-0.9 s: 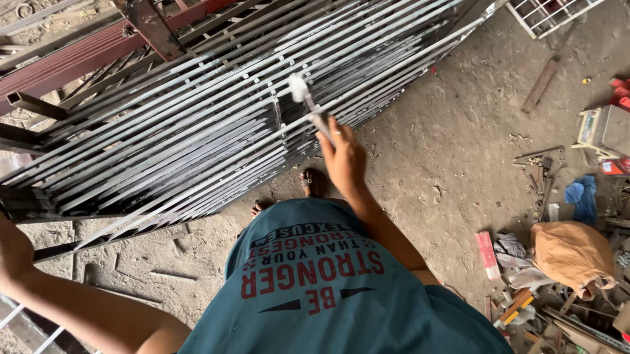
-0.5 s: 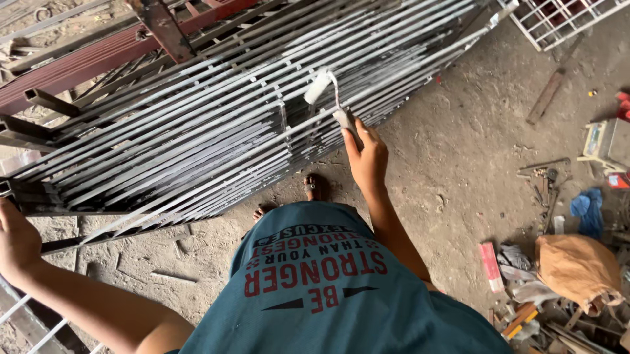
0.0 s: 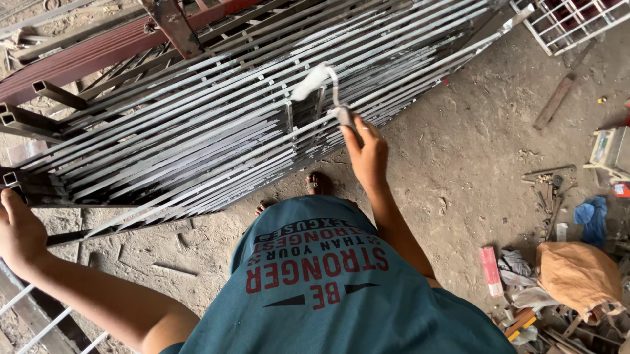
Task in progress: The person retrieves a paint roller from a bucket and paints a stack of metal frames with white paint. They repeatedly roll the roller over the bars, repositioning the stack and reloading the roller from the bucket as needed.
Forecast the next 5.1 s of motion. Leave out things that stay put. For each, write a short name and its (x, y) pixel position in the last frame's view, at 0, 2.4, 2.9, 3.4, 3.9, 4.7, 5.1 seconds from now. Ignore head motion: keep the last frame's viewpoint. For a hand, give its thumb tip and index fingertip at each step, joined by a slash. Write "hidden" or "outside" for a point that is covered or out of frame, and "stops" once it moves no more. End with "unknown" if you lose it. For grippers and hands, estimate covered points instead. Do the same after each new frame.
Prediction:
small paint roller: (333, 90) (364, 90) (376, 90) (392, 101) (387, 95) (388, 91) (411, 84)
right hand: (344, 128)/(349, 117) (372, 114)/(382, 103) (384, 115)/(394, 102) (396, 128)/(409, 116) (393, 123)/(404, 109) (397, 121)/(406, 106) (408, 118)/(421, 106)

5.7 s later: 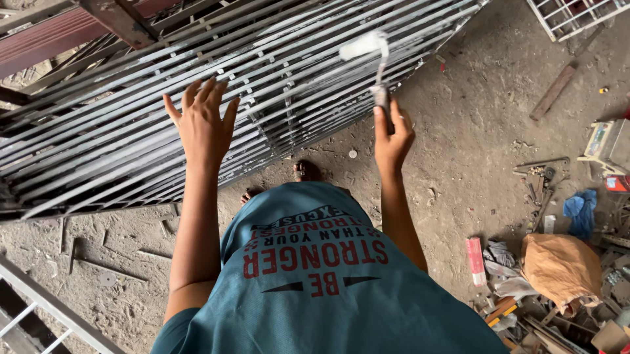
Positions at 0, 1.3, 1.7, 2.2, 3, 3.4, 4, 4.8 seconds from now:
small paint roller: (380, 69) (450, 52) (472, 79) (399, 55) (344, 2) (295, 40) (193, 21) (145, 131)
left hand: (238, 96)/(223, 83) (243, 74)/(226, 59) (248, 71)/(223, 56) (242, 70)/(222, 61) (252, 65)/(237, 80) (205, 84)/(187, 70) (140, 118)/(142, 133) (77, 283)/(70, 284)
right hand: (380, 108)/(388, 94) (429, 94)/(434, 82) (441, 109)/(432, 113) (388, 99)/(388, 111) (346, 55)/(341, 73) (313, 80)/(302, 93) (230, 71)/(222, 81) (182, 141)/(186, 154)

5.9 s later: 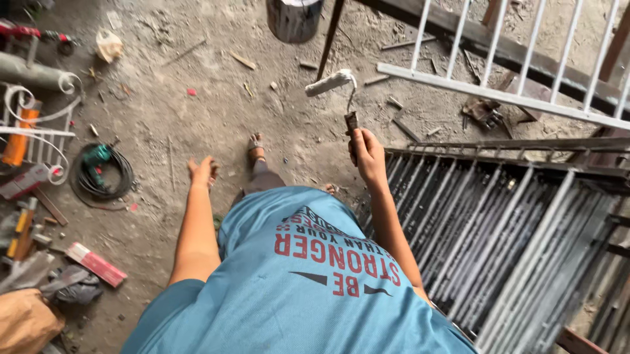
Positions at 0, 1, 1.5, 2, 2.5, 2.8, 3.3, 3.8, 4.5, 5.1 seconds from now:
small paint roller: (346, 100) outside outside outside outside outside outside hidden hidden hidden
left hand: (212, 154)/(193, 155) (134, 154)/(141, 157) (160, 150)/(164, 155) (161, 130)/(160, 131) (166, 158)/(167, 160) (170, 156)/(169, 153) (148, 154)/(144, 143) (133, 60)/(130, 62) outside outside
right hand: (356, 131)/(350, 135) (277, 11)/(286, 11) (295, 23)/(308, 15) (286, 11)/outside (283, 20)/outside (270, 9)/outside outside outside outside outside

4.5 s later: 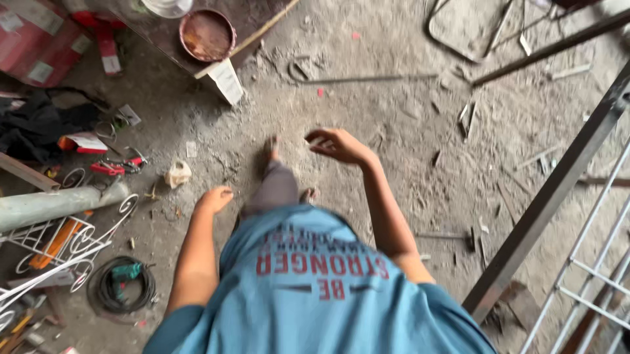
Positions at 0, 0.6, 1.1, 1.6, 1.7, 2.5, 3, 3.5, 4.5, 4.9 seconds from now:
left hand: (235, 191)/(232, 184) (254, 65)/(253, 62) (359, 4)/(357, 10) outside outside outside outside outside outside outside
right hand: (316, 147)/(313, 137) (371, 122)/(373, 135) (439, 12)/(435, 33) outside outside outside outside outside outside outside

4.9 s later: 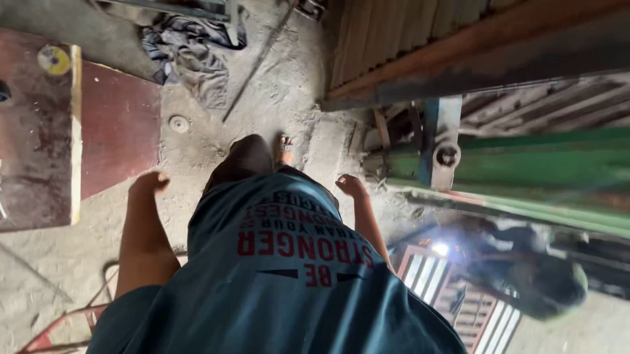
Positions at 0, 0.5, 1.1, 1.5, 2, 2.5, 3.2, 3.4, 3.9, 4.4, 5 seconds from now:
left hand: (179, 177)/(170, 170) (192, 174)/(186, 175) (172, 54)/(164, 51) (220, 28)/(215, 27) (294, 124)/(290, 119) (269, 108)/(263, 106) (286, 95)/(280, 99) (281, 83)/(276, 85) (262, 73)/(258, 74) (245, 72)/(239, 73) (279, 113)/(274, 116)
right hand: (325, 178)/(330, 177) (301, 95)/(304, 97) (299, 4)/(304, 9) outside outside outside outside outside outside outside outside

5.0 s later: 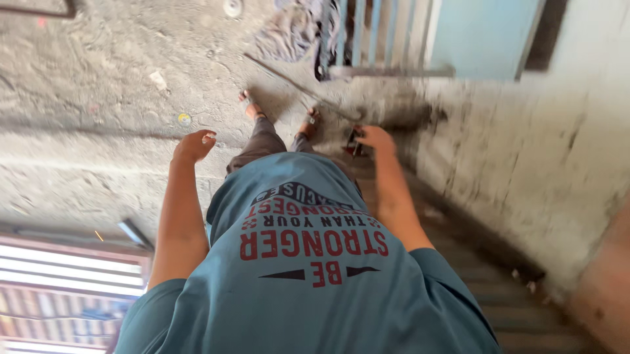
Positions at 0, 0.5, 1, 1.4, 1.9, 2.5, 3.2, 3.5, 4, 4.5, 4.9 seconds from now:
white plastic bag: (52, 36) (52, 36) (52, 36) (52, 36) (52, 36) (52, 36) outside outside outside outside outside
left hand: (214, 141)/(213, 133) (163, 188)/(164, 186) (164, 182)/(168, 179) (86, 118)/(92, 119) (38, 85)/(48, 89) outside outside outside outside outside outside
right hand: (354, 138)/(363, 129) (225, 80)/(225, 68) (151, 37)/(146, 27) outside outside outside outside outside outside outside outside

